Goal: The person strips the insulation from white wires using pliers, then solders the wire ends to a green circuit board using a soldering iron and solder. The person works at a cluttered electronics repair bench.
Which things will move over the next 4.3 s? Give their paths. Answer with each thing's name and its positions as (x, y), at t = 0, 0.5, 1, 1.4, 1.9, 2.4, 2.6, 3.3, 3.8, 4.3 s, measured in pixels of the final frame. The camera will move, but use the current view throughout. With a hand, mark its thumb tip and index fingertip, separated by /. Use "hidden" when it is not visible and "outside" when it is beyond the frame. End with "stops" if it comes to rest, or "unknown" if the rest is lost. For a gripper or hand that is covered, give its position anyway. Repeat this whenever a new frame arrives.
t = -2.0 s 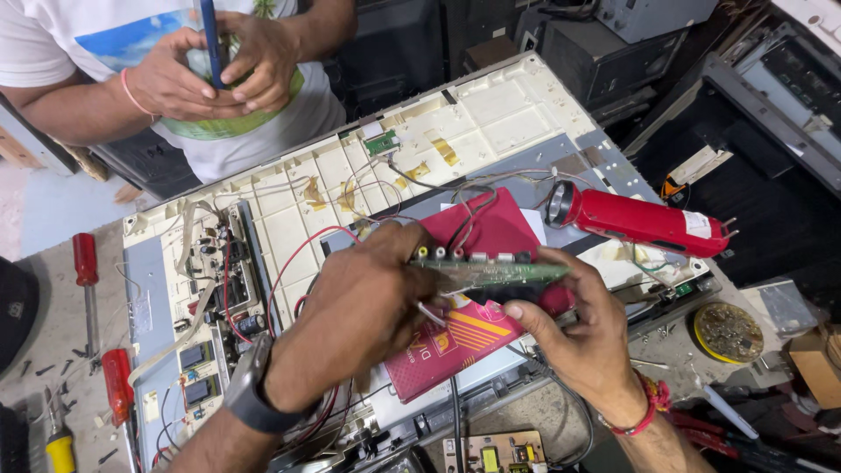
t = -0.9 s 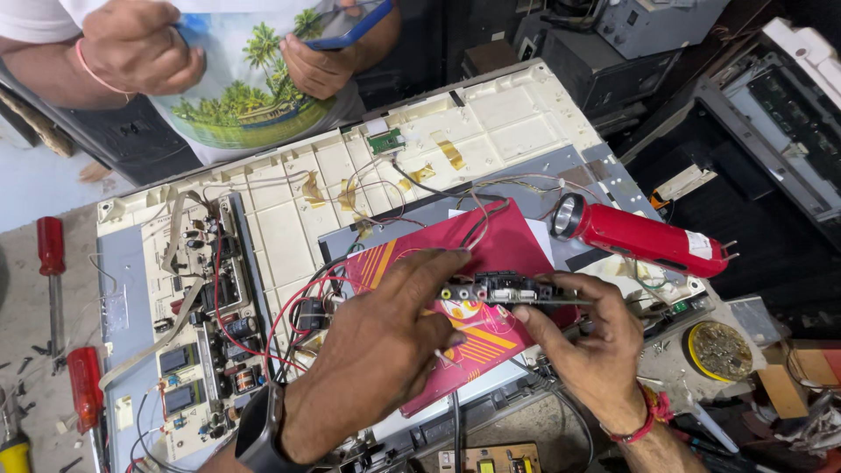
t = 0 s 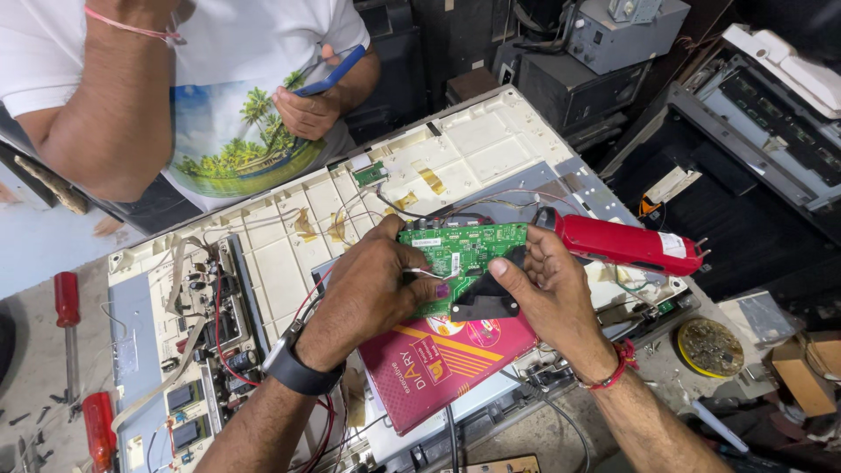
soldering iron with grey-blue handle: (699, 410) (699, 410) (699, 410) (699, 405) (698, 401) (774, 460) (797, 466) (554, 392) (541, 387) (535, 388)
right hand: (497, 267)/(507, 229) (518, 288)/(550, 233) (578, 354)/(606, 312) (676, 410)/(672, 415) (749, 408)/(696, 411) (783, 427)/(763, 423) (730, 431)/(730, 424) (553, 412)/(576, 398) (540, 409)/(565, 392) (535, 406)/(559, 388)

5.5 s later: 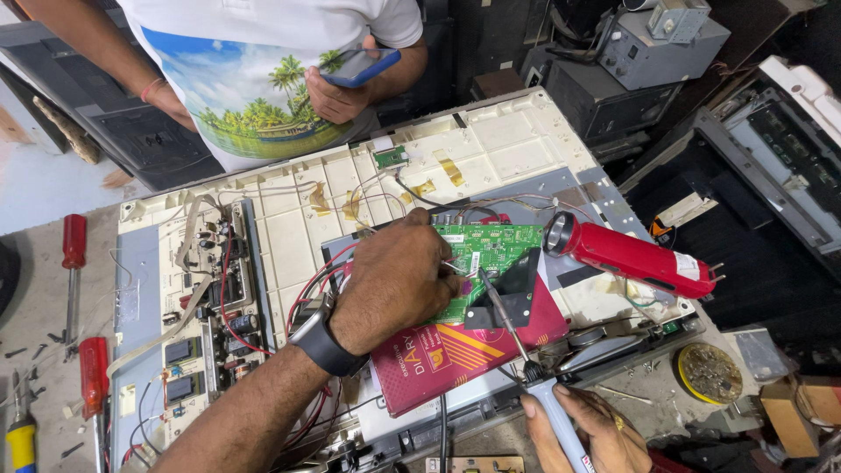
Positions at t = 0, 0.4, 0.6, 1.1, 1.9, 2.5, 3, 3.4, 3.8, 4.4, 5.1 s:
soldering iron with grey-blue handle: (539, 386) (566, 397) (550, 393) (534, 389) (524, 390) (532, 388) (551, 393) (601, 396) (602, 268) (564, 209) (573, 224)
white wire: (449, 265) (450, 263) (450, 263) (448, 265) (449, 265) (447, 264) (448, 262) (448, 261) (444, 261) (442, 275) (358, 312)
left hand: (458, 289)/(440, 273) (456, 285)/(439, 270) (458, 287)/(440, 270) (456, 288)/(437, 271) (459, 291)/(437, 274) (453, 289)/(437, 270) (455, 289)/(436, 273) (455, 288)/(435, 267) (452, 291)/(440, 269) (456, 303)/(454, 261) (452, 323)/(455, 303)
right hand: (532, 397)/(565, 393) (559, 414)/(591, 404) (542, 407)/(579, 401) (522, 398)/(554, 389) (512, 405)/(539, 394) (521, 403)/(552, 391) (541, 413)/(580, 402) (585, 425)/(625, 399) (568, 298)/(596, 262) (536, 239)/(558, 199) (546, 255)/(567, 220)

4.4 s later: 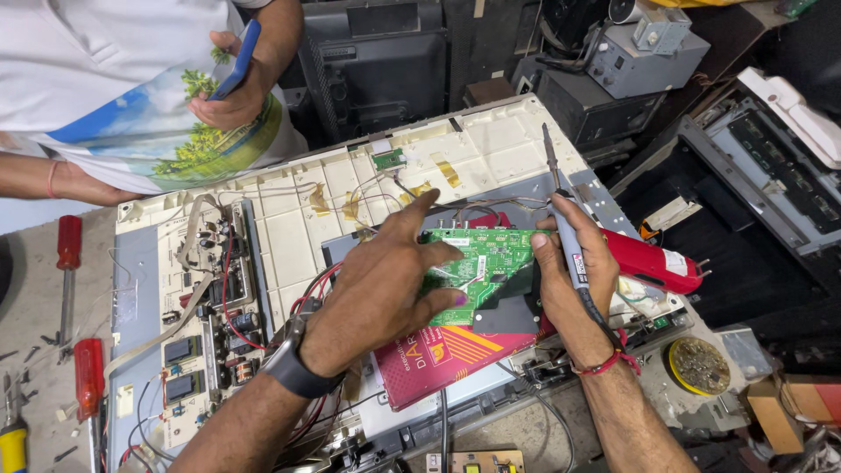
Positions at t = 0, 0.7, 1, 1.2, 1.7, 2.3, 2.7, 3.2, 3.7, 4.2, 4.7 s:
soldering iron with grey-blue handle: (561, 209) (570, 223) (580, 246) (574, 259) (575, 290) (660, 331) (642, 336) (624, 327) (623, 328) (607, 332) (599, 330)
white wire: (444, 272) (361, 309) (361, 300) (365, 289) (369, 272) (366, 269) (364, 275) (370, 262) (378, 264) (377, 269) (375, 271)
left hand: (458, 299)/(455, 258) (453, 320)/(456, 300) (451, 328)/(460, 305) (453, 330)/(466, 304) (459, 323)/(465, 303) (453, 322)/(460, 296) (447, 325)/(456, 302) (456, 322)/(460, 308) (465, 310)/(465, 300) (465, 302)/(466, 292) (467, 303)/(462, 301)
right hand: (534, 238)/(555, 199) (543, 253)/(564, 219) (548, 273)/(574, 242) (544, 283)/(564, 253) (542, 316)/(567, 288) (662, 350)/(678, 337) (658, 354)/(663, 333) (642, 344)/(644, 323) (637, 342)/(644, 322) (623, 342)/(631, 319) (613, 340)/(619, 316)

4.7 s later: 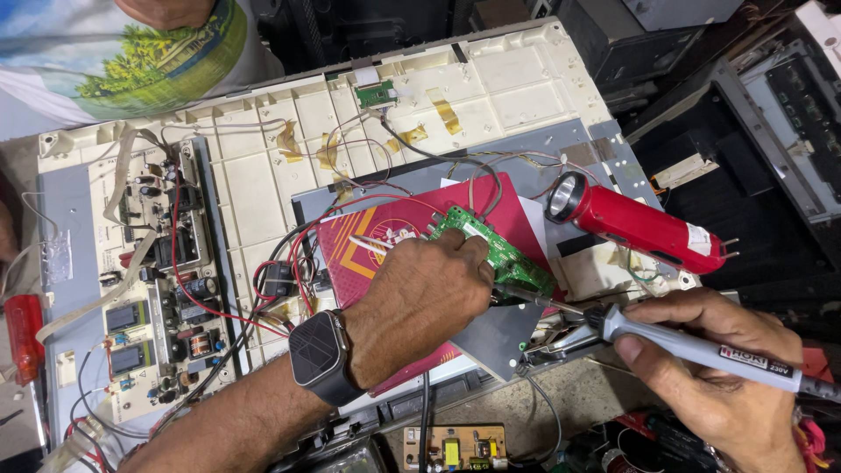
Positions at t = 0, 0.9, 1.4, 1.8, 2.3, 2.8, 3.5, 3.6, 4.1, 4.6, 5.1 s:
soldering iron with grey-blue handle: (612, 323) (620, 313) (625, 304) (622, 311) (653, 319) (661, 341) (645, 336) (643, 332) (628, 317) (626, 318) (607, 342)
left hand: (466, 284)/(460, 280) (461, 289)/(457, 282) (458, 293)/(455, 284) (461, 291)/(456, 284) (456, 294)/(453, 285) (451, 300)/(453, 286) (456, 310)/(456, 293) stops
right hand: (628, 337)/(637, 309) (647, 334)/(642, 304) (644, 321)/(643, 293) (643, 327)/(644, 301) (679, 336)/(673, 307) (679, 357)/(685, 334) (663, 350)/(668, 327) (661, 348)/(668, 324) (652, 328)/(654, 307) (648, 330)/(650, 307) (621, 368)/(626, 339)

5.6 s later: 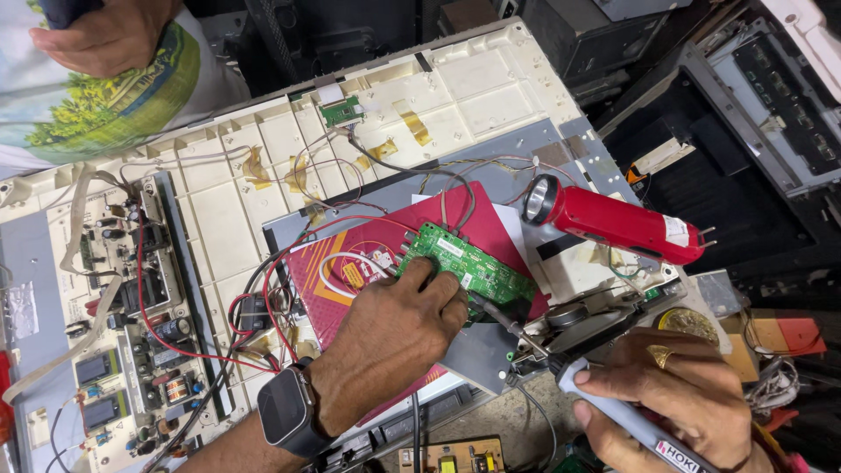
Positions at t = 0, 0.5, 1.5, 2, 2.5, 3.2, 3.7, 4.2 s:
soldering iron with grey-blue handle: (572, 374) (572, 375) (765, 404) (813, 424) (820, 386) (598, 265) (587, 264) (576, 298)
white wire: (330, 259) (332, 259) (335, 259) (339, 255) (337, 256) (339, 247) stops
left hand: (442, 327)/(452, 301) (444, 326)/(448, 307) (440, 321)/(455, 290) (441, 316)/(452, 294) (442, 315)/(449, 302) (444, 308)/(446, 299) stops
right hand: (588, 404)/(588, 374) (586, 398)/(583, 375) (741, 385)/(744, 382) (796, 396)/(787, 396) (782, 361)/(769, 362) (619, 246)/(616, 250) (607, 247)/(606, 253) (595, 300)/(600, 294)

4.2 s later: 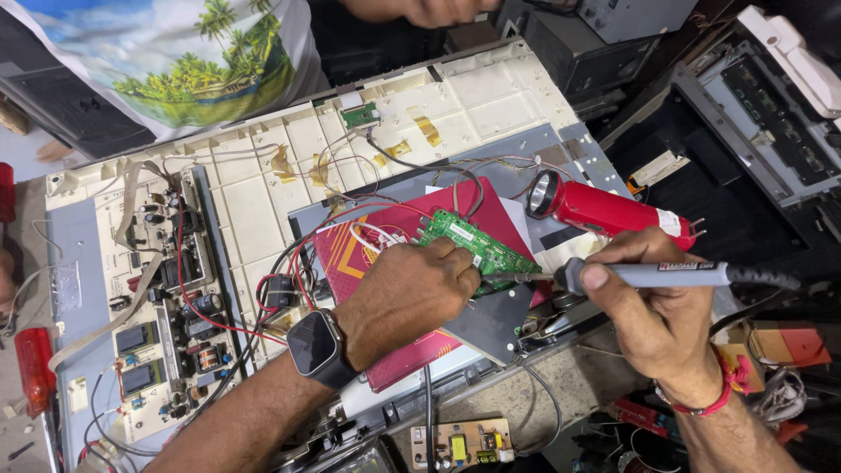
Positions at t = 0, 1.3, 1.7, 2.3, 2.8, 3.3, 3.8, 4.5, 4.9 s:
soldering iron with grey-blue handle: (578, 275) (636, 285) (582, 240) (552, 255) (551, 257) (660, 266) (607, 301) (590, 302) (588, 300)
white wire: (359, 229) (354, 239) (357, 243) (348, 244) (348, 255) stops
left hand: (451, 288)/(456, 279) (452, 289)/(452, 279) (455, 287)/(458, 276) (448, 299)/(453, 283) (455, 303)/(459, 291) (446, 305)/(456, 295) (453, 297)/(454, 292) stops
right hand: (596, 275)/(600, 271) (674, 275)/(674, 283) (561, 280)/(574, 236) (486, 366)/(541, 260) (483, 363)/(542, 259) (682, 306)/(682, 278) (632, 304)/(628, 289) (608, 304)/(609, 289) (606, 304)/(606, 289)

